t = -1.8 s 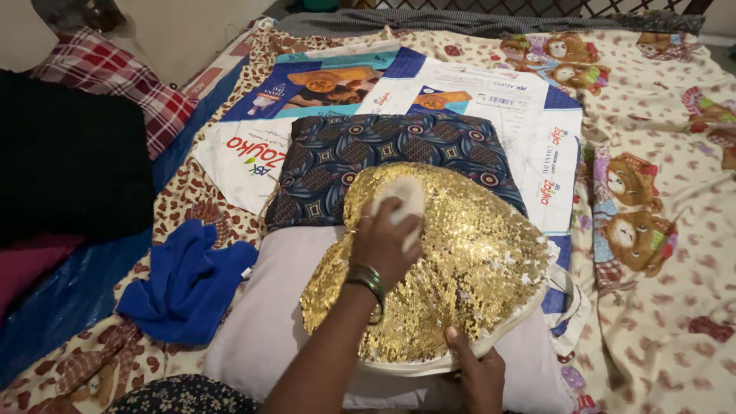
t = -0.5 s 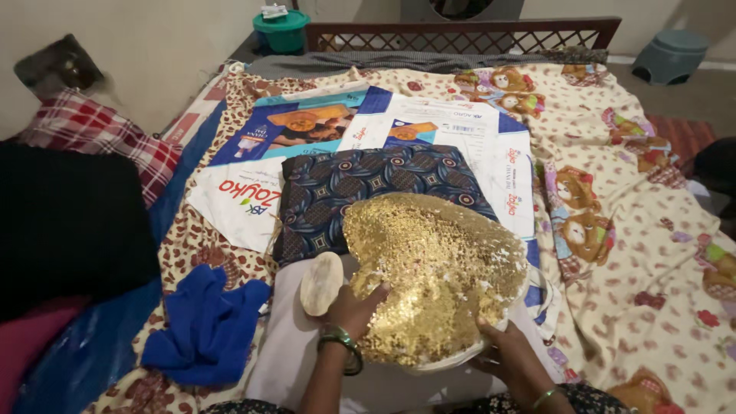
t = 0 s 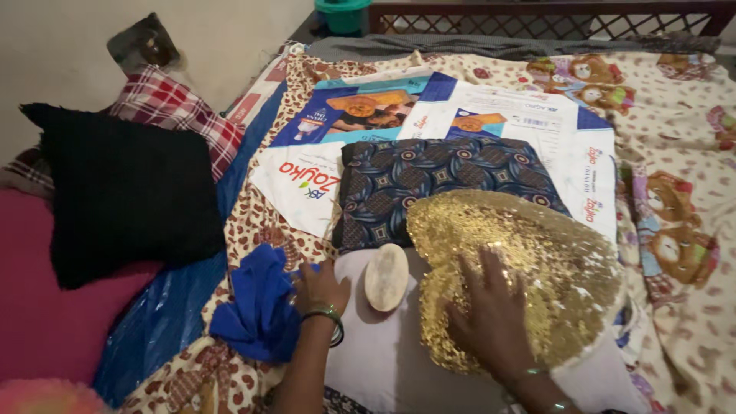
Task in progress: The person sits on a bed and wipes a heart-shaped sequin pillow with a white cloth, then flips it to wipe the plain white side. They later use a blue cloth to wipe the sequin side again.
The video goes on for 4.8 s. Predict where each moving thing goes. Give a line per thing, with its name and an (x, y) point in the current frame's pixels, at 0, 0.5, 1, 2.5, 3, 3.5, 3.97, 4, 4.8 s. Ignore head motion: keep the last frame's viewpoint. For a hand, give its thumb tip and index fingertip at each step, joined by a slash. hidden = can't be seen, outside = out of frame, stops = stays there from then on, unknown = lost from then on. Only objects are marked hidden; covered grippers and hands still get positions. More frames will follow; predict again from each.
heart-shaped pillow with gold sequins and white back: (514, 276) (502, 282) (502, 282) (491, 286) (495, 294) (482, 295) (480, 294) (480, 291) (468, 295)
blue cloth: (261, 305) (267, 266) (511, 220) (492, 231) (522, 240) (508, 267) (514, 264) (515, 262) (479, 276)
left hand: (348, 279)/(326, 260) (273, 280)/(256, 284) (487, 250)/(472, 225) (492, 339)/(473, 291) (464, 293)/(452, 254) (530, 280)/(516, 253) (538, 278)/(546, 248) (542, 278)/(555, 247) (618, 302)/(597, 259)
right hand: (446, 306)/(464, 254) (359, 324)/(359, 275) (501, 292)/(527, 235) (485, 283)/(484, 256) (492, 299)/(496, 264) (625, 280)/(612, 266) (610, 291)/(602, 276) (609, 291)/(602, 277) (606, 294)/(608, 289)

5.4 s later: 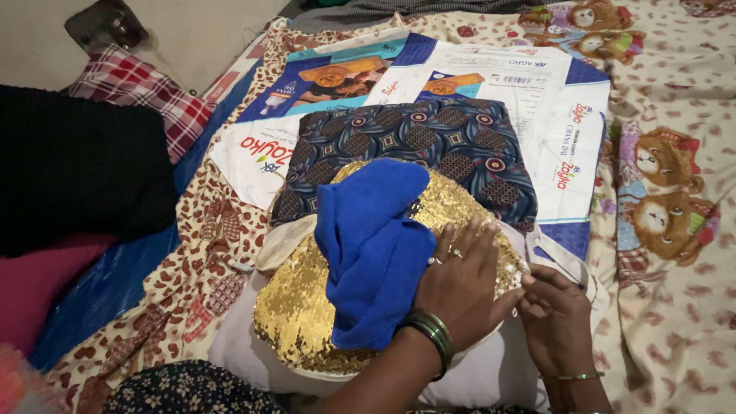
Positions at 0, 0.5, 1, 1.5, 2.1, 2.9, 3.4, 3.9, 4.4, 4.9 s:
heart-shaped pillow with gold sequins and white back: (389, 270) (393, 271) (399, 272) (387, 281) (409, 284) (394, 295) (395, 290) (419, 269) (416, 264) (419, 243)
blue cloth: (370, 250) (370, 250) (410, 241) (471, 272) (338, 201) (409, 213) (316, 209) (383, 272) (271, 238) (255, 223)
left hand: (515, 296)/(498, 248) (524, 310)/(510, 255) (432, 239)/(427, 188) (478, 257)/(493, 238) (349, 212)/(357, 177) (438, 206)/(440, 198) (318, 197)/(313, 187) (399, 273)/(416, 245) (272, 225)/(271, 209) (241, 202)/(237, 174)
right hand: (531, 279)/(532, 267) (530, 281)/(534, 266) (522, 281)/(518, 259) (527, 305)/(529, 292) (529, 310)/(515, 292) (504, 273)/(501, 273) (513, 275)/(513, 273) (529, 265)/(531, 265) (528, 266)/(520, 261) (496, 250)/(505, 236)

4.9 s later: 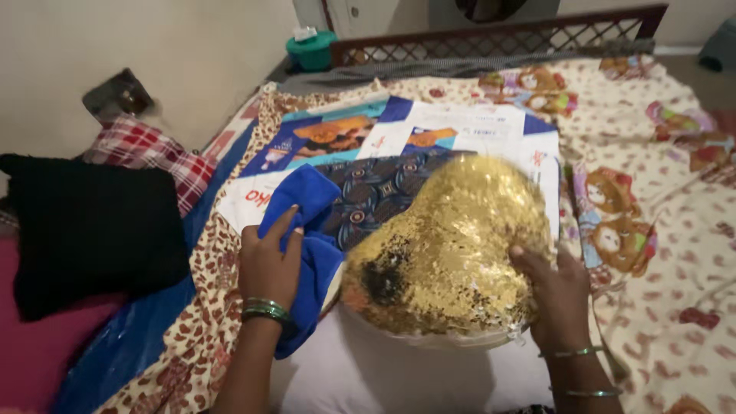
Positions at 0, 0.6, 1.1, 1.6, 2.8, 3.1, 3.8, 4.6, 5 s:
heart-shaped pillow with gold sequins and white back: (451, 253) (414, 277) (414, 291) (412, 287) (420, 283) (424, 283) (415, 287) (422, 282) (415, 286)
blue cloth: (301, 251) (304, 282) (452, 315) (455, 227) (401, 261) (339, 245) (438, 271) (307, 271) (486, 267)
left hand: (299, 231)/(293, 207) (300, 255)/(291, 228) (497, 326)/(503, 303) (475, 217)/(481, 208) (416, 253)/(430, 236) (343, 224)/(326, 221) (466, 274)/(474, 252) (314, 250)/(306, 237) (517, 266)/(527, 254)
right hand: (517, 250)/(520, 240) (378, 372)/(367, 326) (483, 309)/(478, 302) (483, 318)/(478, 307) (487, 311)/(485, 301) (485, 307)/(482, 296) (496, 302)/(486, 300) (492, 299)/(480, 296) (492, 308)/(484, 303)

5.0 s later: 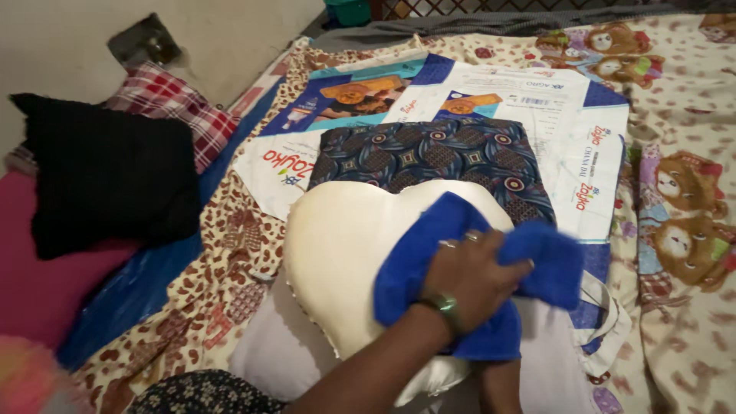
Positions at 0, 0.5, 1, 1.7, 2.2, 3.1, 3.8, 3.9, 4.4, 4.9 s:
heart-shaped pillow with gold sequins and white back: (400, 282) (400, 281) (405, 281) (412, 280) (408, 275) (406, 279) (394, 281) (392, 282) (420, 280) (493, 218)
blue cloth: (471, 276) (416, 202) (297, 206) (332, 246) (381, 230) (310, 231) (444, 213) (403, 198) (304, 227) (441, 294)
left hand: (508, 279)/(523, 267) (438, 186)/(437, 186) (301, 186)/(299, 169) (347, 241)/(347, 217) (374, 227)/(379, 195) (307, 212)/(290, 207) (468, 207)/(470, 209) (424, 184)/(424, 181) (305, 201)/(298, 193) (421, 241)/(413, 235)
right hand: (482, 318)/(476, 310) (482, 312)/(480, 307) (482, 310)/(480, 300) (482, 315)/(482, 301) (487, 304)/(482, 295) (479, 310)/(476, 303) (481, 318)/(482, 310) (478, 317)/(479, 308) (502, 314)/(498, 302) (530, 284)/(541, 236)

